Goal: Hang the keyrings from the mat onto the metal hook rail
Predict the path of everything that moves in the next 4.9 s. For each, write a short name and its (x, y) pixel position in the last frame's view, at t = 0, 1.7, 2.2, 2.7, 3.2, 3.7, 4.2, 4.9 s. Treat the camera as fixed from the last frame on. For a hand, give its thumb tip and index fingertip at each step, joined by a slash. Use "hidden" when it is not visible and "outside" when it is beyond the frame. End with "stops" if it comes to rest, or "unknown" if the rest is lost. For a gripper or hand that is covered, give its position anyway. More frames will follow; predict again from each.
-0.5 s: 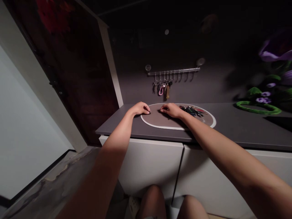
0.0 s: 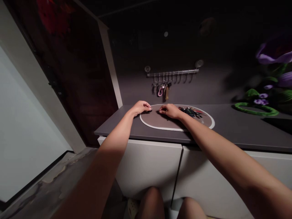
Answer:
small black key on ring: (149, 110) (171, 92) (176, 84) (175, 85) (175, 86) stops
left hand: (152, 110)/(151, 108) (162, 96)/(163, 97) (166, 102)/(168, 104) (167, 103)/(169, 105) (167, 105)/(168, 107) (169, 106)/(170, 108) (170, 108)/(172, 109) (173, 112)/(173, 113)
right hand: (160, 112)/(159, 112) (171, 90)/(172, 92) (178, 78)/(176, 80) unknown

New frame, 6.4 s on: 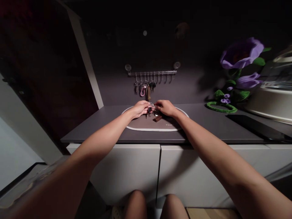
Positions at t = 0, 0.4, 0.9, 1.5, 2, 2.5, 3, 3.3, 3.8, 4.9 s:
key bunch with pink charm: (150, 109) (149, 107) (149, 105) (155, 105) (156, 94) (157, 90) (158, 87) (158, 87) stops
left hand: (151, 103)/(150, 105) (148, 101)/(148, 102) (147, 99)/(148, 100) (154, 101)/(153, 102) (154, 100)/(153, 101) (154, 101)/(153, 103) (154, 101)/(153, 103) (154, 101)/(153, 103) (153, 102)/(152, 103) (163, 110)/(162, 112)
right hand: (157, 107)/(154, 106) (154, 104)/(153, 104) (153, 104)/(152, 104) (156, 97)/(157, 99) (158, 87)/(160, 90) unknown

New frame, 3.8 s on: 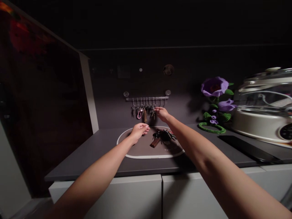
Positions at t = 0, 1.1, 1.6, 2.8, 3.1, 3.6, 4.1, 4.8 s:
keyring with brown leather strap: (155, 142) (155, 142) (155, 142) (154, 136) (154, 135) (155, 136) (158, 136) (162, 118)
left hand: (150, 126)/(148, 127) (159, 133)/(158, 134) (157, 134)/(156, 135) (152, 121)/(151, 122) (152, 121)/(151, 122) (155, 125)/(155, 123) (160, 129)/(158, 127) (154, 124)/(155, 125)
right hand: (154, 110)/(155, 109) (163, 126)/(161, 124) (161, 128)/(159, 126) (159, 126)/(159, 126) (158, 126)/(159, 127) (161, 122)/(161, 122) (164, 120)/(163, 121) (161, 103)/(161, 106)

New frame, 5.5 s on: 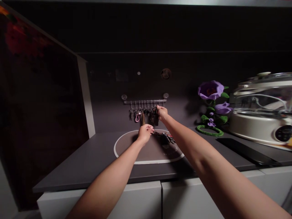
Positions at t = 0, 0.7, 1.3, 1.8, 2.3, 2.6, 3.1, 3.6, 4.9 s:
keyring with brown leather strap: (156, 119) (157, 119) (168, 125) stops
black car fob key bunch: (165, 139) (165, 139) (165, 139) (165, 139) (168, 138) (167, 139) (163, 138) (162, 132) (160, 127)
left hand: (152, 128)/(153, 128) (153, 128)/(153, 129) (150, 129)/(151, 129) (159, 133)/(158, 133) (171, 140)/(163, 142) (167, 141)/(161, 142) (161, 133)/(161, 136) (155, 125)/(157, 127) (152, 121)/(157, 122)
right hand: (156, 104)/(157, 107) (156, 108)/(156, 109) (160, 115)/(161, 113) (169, 129)/(168, 126) (167, 132)/(167, 131) (167, 132)/(166, 131) (166, 132)/(166, 131) (166, 130)/(167, 129) (167, 129)/(166, 127)

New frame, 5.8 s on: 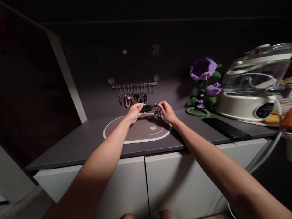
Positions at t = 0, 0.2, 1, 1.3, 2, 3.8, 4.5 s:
black car fob key bunch: (150, 109) (151, 111) (152, 114) (152, 113) (152, 114) (148, 98) (148, 99)
left hand: (143, 105)/(146, 106) (146, 108)/(148, 108) (154, 114)/(153, 112) (152, 113)/(153, 111) (146, 109)/(150, 107) (143, 108)/(146, 109) (141, 108)/(144, 110)
right hand: (159, 104)/(159, 107) (158, 105)/(158, 108) (153, 107)/(152, 109) (153, 108)/(152, 110) (155, 106)/(155, 109) (152, 86)/(152, 90) (152, 89)/(152, 93)

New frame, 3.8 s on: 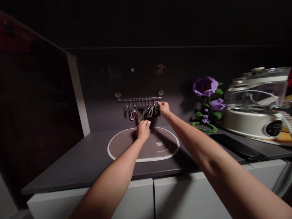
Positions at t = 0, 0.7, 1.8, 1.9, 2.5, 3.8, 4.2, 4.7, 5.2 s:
keyring with red tag: (154, 131) (154, 131) (153, 130) (153, 130) (152, 130) (163, 116) (162, 108) (161, 109) (160, 110)
left hand: (149, 122)/(151, 123) (147, 122)/(149, 124) (149, 129)/(151, 129) (149, 129)/(150, 129) (148, 130)/(149, 130) (150, 128)/(152, 128) (149, 128)/(152, 128) (149, 127)/(151, 128) (150, 126)/(146, 120)
right hand: (157, 100)/(156, 104) (157, 103)/(156, 107) (155, 131)/(155, 131) (155, 131)/(154, 131) (154, 132)/(155, 133) (162, 111)/(163, 113) (161, 104)/(162, 104) (160, 106)/(161, 105) (164, 115)/(164, 112)

